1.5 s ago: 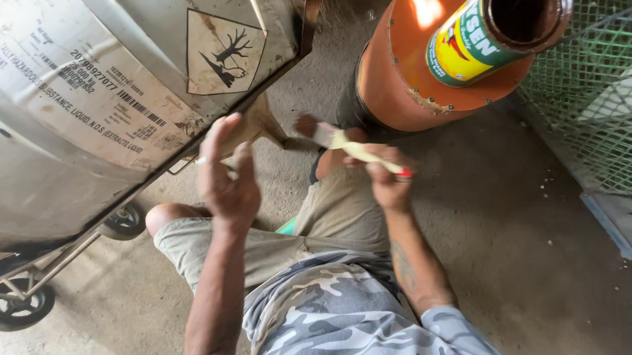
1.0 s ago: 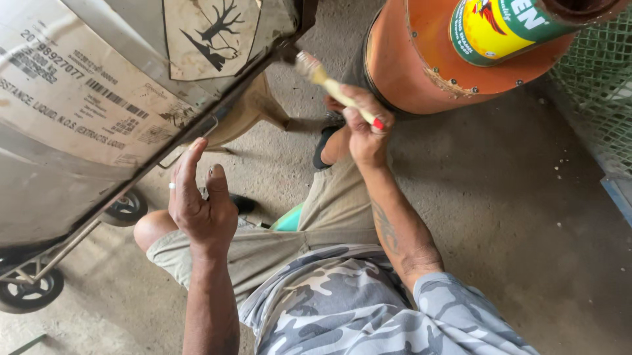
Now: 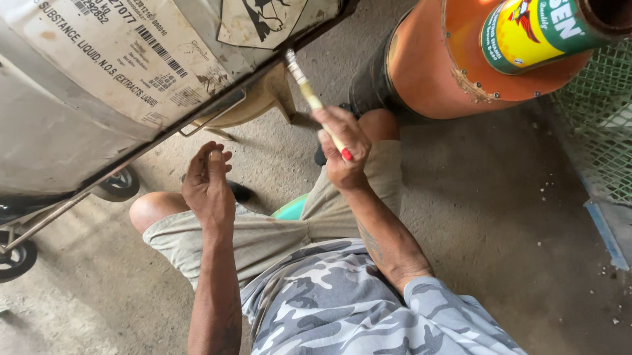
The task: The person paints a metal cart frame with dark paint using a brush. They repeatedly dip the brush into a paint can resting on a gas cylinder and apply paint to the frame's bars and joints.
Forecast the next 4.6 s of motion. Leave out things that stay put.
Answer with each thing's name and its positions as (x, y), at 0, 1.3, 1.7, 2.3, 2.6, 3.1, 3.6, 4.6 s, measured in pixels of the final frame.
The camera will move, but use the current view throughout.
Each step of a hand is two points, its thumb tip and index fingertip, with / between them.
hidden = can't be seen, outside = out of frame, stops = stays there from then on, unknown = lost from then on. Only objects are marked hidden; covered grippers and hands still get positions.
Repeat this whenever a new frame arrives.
paintbrush with cream handle and red tip: (315, 102) (358, 85) (328, 94) (308, 82) (315, 67) (398, 65) (398, 68) (410, 66)
left hand: (215, 157)/(213, 145) (210, 94)/(191, 30) (203, 77)/(175, 5) (189, 56)/outside (187, 54)/outside (198, 57)/outside (207, 73)/(193, 10) (208, 76)/(191, 14)
right hand: (326, 130)/(324, 112) (358, 119)/(349, 104) (334, 123)/(318, 115) (307, 94)/(291, 83) (319, 90)/(303, 81) (407, 87)/(401, 66) (402, 98)/(403, 73) (420, 94)/(420, 69)

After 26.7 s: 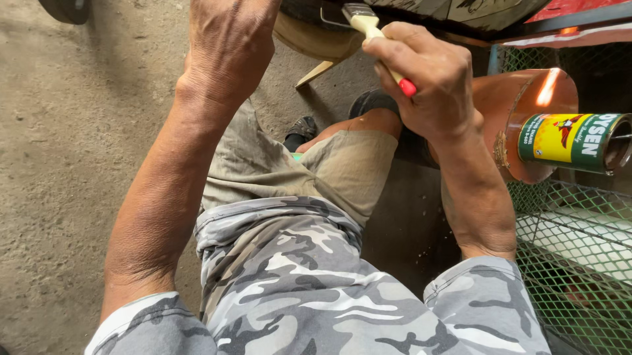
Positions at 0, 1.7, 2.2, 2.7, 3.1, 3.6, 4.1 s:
paintbrush with cream handle and red tip: (376, 39) (353, 35) (411, 47) (465, 59) (475, 71) (527, 137) (495, 122)
right hand: (371, 58)/(364, 44) (363, 55)/(356, 43) (414, 62)/(411, 51) (465, 68)/(462, 57) (479, 81)/(478, 70) (523, 140)/(531, 131) (490, 139)/(490, 126)

